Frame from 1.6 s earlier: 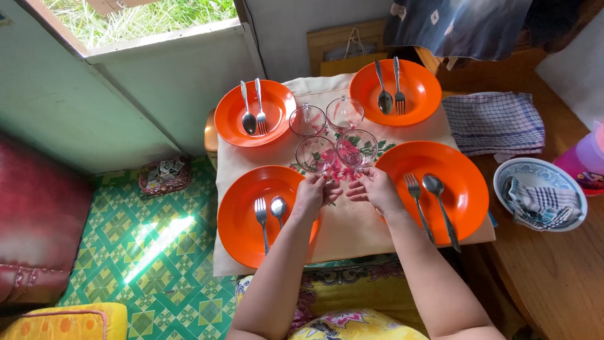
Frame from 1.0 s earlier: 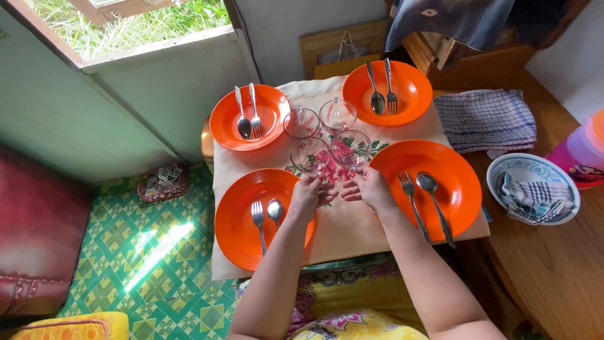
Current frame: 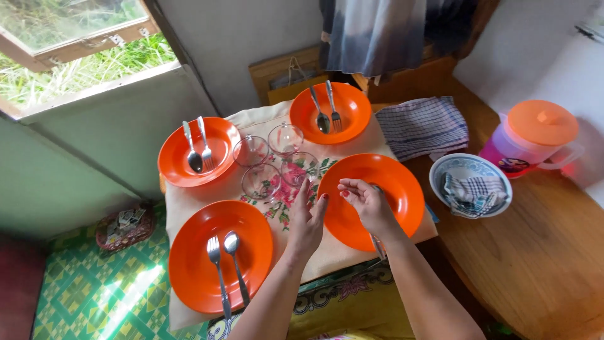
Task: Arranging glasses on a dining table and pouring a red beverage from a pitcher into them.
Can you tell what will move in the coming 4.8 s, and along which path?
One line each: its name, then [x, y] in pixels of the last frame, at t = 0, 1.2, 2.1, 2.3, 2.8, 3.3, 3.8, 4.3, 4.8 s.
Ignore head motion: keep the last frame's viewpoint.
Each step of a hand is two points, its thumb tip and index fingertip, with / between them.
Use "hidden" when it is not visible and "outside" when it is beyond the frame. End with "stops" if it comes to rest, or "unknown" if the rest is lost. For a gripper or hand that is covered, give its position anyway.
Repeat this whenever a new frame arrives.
pink plastic pitcher with orange lid: [527, 140] [526, 130] [535, 137] [543, 131] [502, 103] [391, 105] [348, 118] [340, 118] [338, 118]
left hand: [327, 195]/[306, 179] [542, 120]/[498, 124] [529, 137]/[510, 126] [545, 128]/[517, 115] [500, 111]/[474, 97] [394, 118]/[361, 107] [348, 131]/[325, 120] [335, 131]/[318, 126] [332, 133]/[321, 124]
right hand: [344, 193]/[341, 181] [544, 136]/[550, 127] [585, 141]/[565, 150] [590, 143]/[573, 156] [554, 96]/[546, 133] [430, 75]/[444, 110] [363, 80]/[388, 108] [344, 81]/[372, 107] [339, 82]/[364, 104]

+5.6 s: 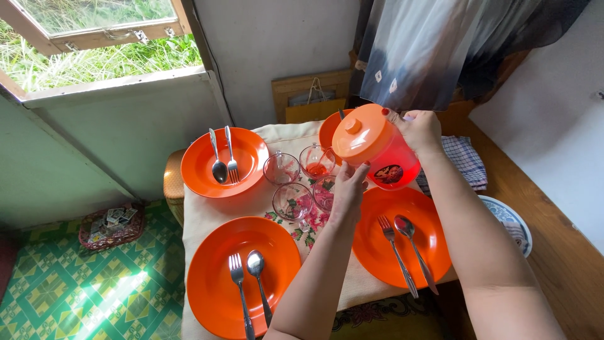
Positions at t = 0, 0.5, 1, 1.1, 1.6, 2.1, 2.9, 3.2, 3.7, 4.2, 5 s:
right hand: [380, 108]/[397, 134] [380, 111]/[398, 136] [380, 111]/[399, 134] [380, 111]/[399, 135] [381, 108]/[398, 133] [383, 107]/[399, 131] [384, 104]/[398, 126] [384, 104]/[398, 124] [384, 102]/[400, 124] [385, 98]/[401, 115] [385, 98]/[403, 114]

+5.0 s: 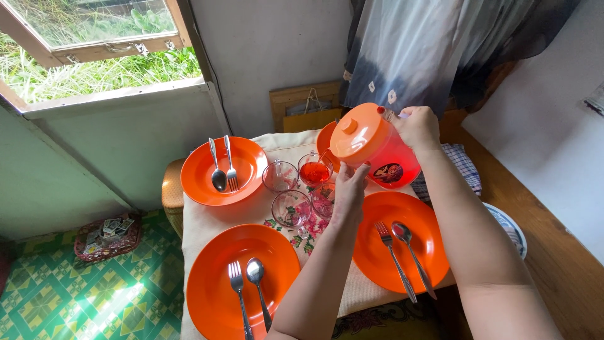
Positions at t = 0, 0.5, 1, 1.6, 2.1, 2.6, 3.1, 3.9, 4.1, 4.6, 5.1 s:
right hand: [380, 107]/[398, 122] [381, 103]/[397, 123] [382, 104]/[400, 116] [382, 103]/[403, 112] [384, 101]/[402, 111] [385, 100]/[402, 112] [383, 100]/[402, 111] [383, 100]/[400, 117] [384, 101]/[399, 119] [386, 99]/[400, 121] [385, 98]/[405, 110]

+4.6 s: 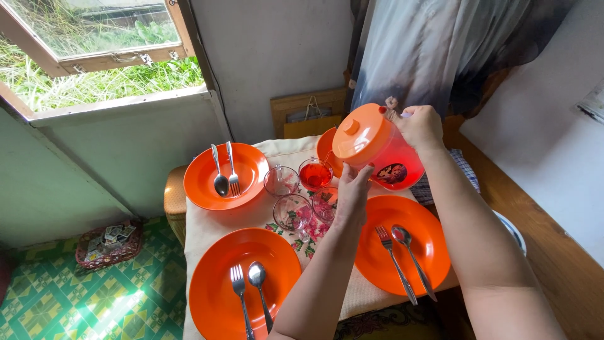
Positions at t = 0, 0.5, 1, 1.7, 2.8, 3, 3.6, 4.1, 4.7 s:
pink plastic pitcher with orange lid: [377, 146] [377, 146] [361, 141] [339, 149] stops
left hand: [375, 163]/[351, 153] [378, 158]/[346, 152] [368, 164]/[329, 152] [357, 176]/[311, 165] [356, 170]/[308, 163] stops
right hand: [383, 105]/[397, 126] [382, 103]/[403, 116] [375, 103]/[399, 130] [341, 112]/[362, 129] [338, 106]/[356, 129] [339, 103]/[356, 126] [337, 103]/[353, 127] [336, 103]/[359, 111] [337, 102]/[355, 124]

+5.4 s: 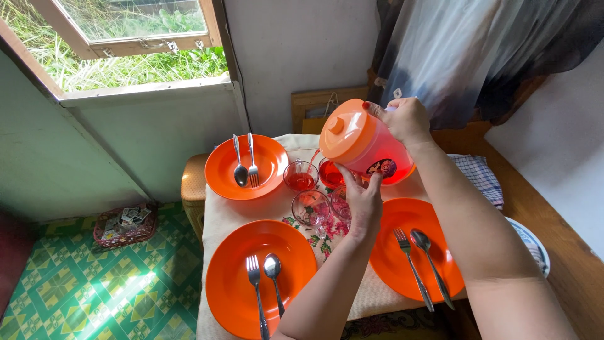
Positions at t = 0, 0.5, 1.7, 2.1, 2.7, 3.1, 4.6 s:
right hand: [367, 101]/[387, 124] [365, 102]/[383, 115] [365, 97]/[381, 110] [367, 96]/[378, 117] [361, 101]/[378, 117] [361, 100]/[382, 110] [361, 94]/[381, 119]

